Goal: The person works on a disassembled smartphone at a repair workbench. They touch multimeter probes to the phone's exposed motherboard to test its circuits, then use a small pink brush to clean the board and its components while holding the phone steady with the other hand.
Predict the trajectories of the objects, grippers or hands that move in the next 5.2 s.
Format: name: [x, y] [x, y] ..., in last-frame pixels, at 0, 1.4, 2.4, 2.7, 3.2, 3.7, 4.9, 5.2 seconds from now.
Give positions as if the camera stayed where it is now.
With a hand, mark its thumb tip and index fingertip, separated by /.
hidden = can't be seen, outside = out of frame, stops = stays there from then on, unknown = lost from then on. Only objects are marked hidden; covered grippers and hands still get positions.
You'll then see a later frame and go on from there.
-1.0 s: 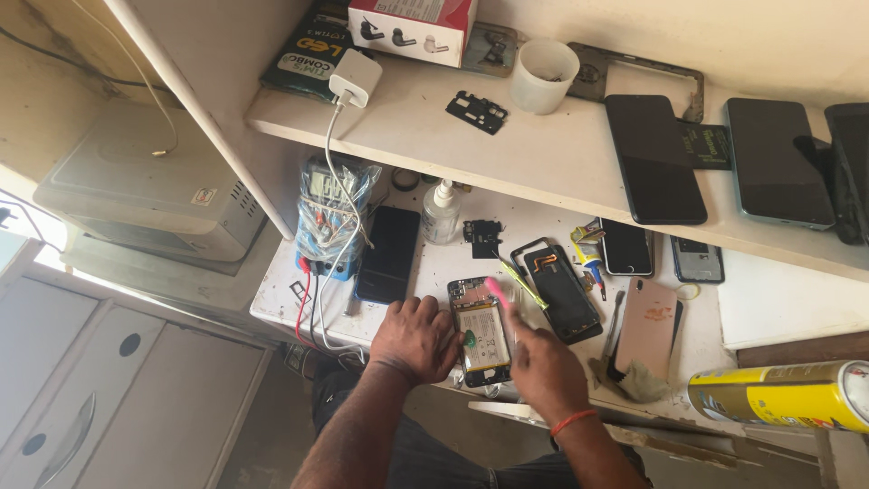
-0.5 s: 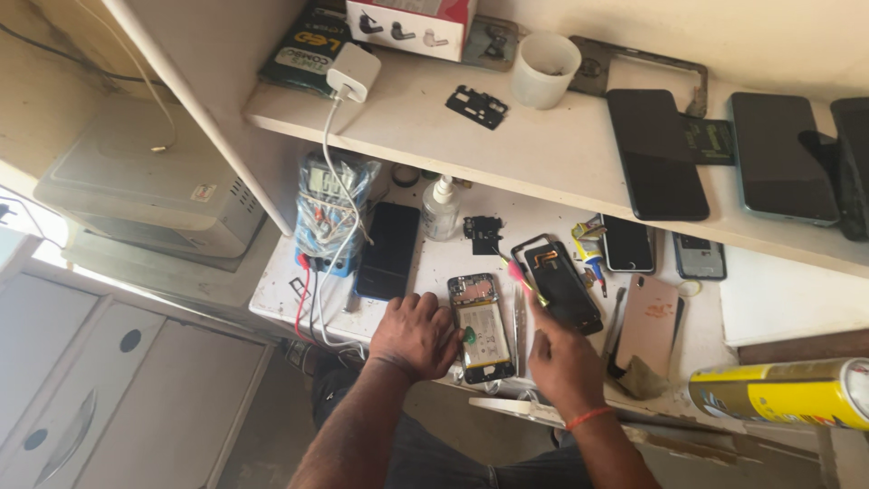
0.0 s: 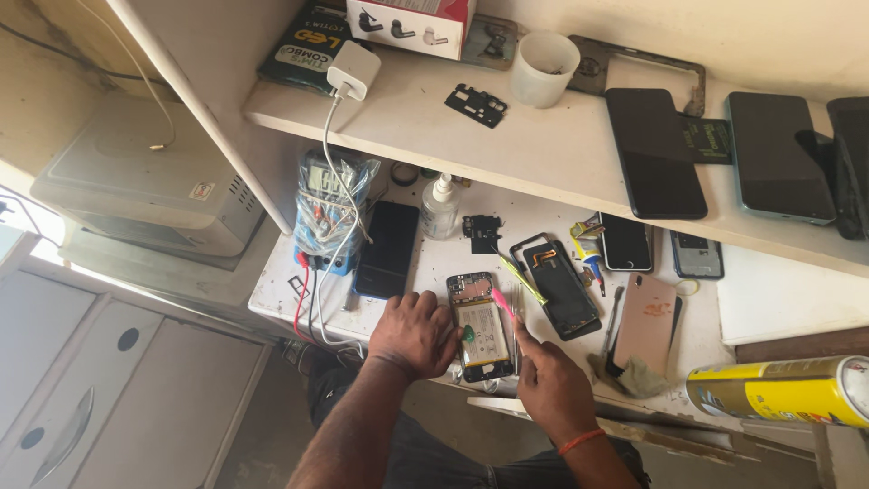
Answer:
small pink brush: [506, 308] [491, 310] [509, 308] [521, 293] [505, 308] [517, 300] [503, 302] [505, 300]
right hand: [527, 359]/[517, 318] [519, 361]/[500, 316] [530, 361]/[520, 318] [541, 344]/[533, 304] [528, 358]/[517, 321] [540, 353]/[528, 315] [532, 347]/[518, 314] [534, 343]/[516, 308]

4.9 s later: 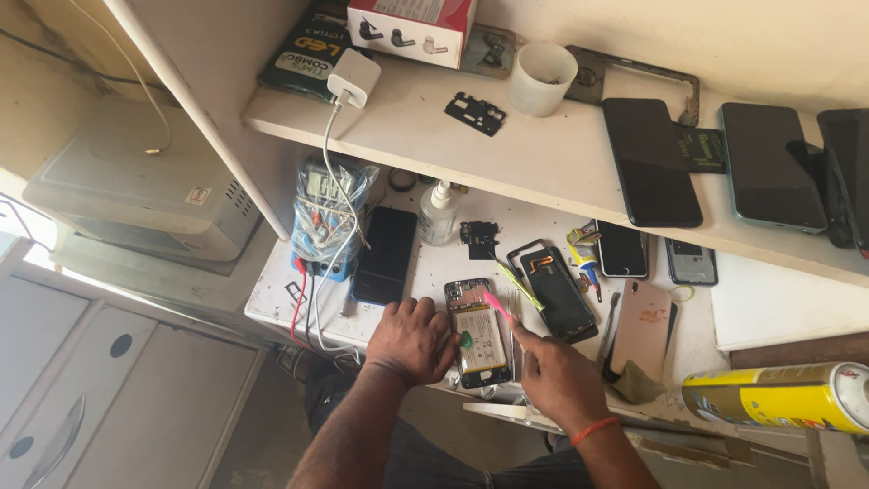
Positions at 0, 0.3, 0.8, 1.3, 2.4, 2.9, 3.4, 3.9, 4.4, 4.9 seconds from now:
right hand: [529, 353]/[515, 320] [531, 349]/[513, 314] [535, 348]/[514, 318] [525, 342]/[510, 309] [532, 352]/[520, 314] [523, 358]/[519, 325] [518, 370]/[507, 328] [515, 343]/[507, 312] [497, 337]/[486, 307] [500, 334]/[484, 309]

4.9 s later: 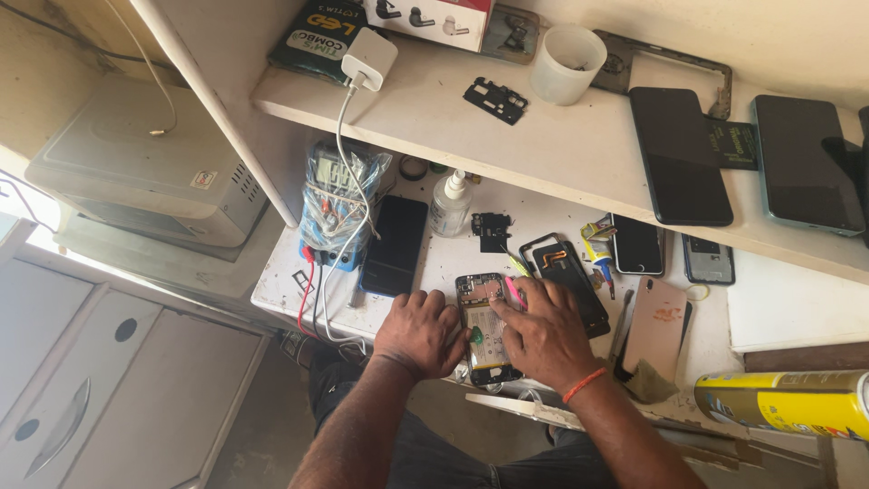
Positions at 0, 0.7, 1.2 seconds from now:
small pink brush: [516, 293] [558, 356] [517, 296]
right hand: [510, 329]/[494, 303] [500, 300]/[474, 298] [525, 329]/[511, 313]

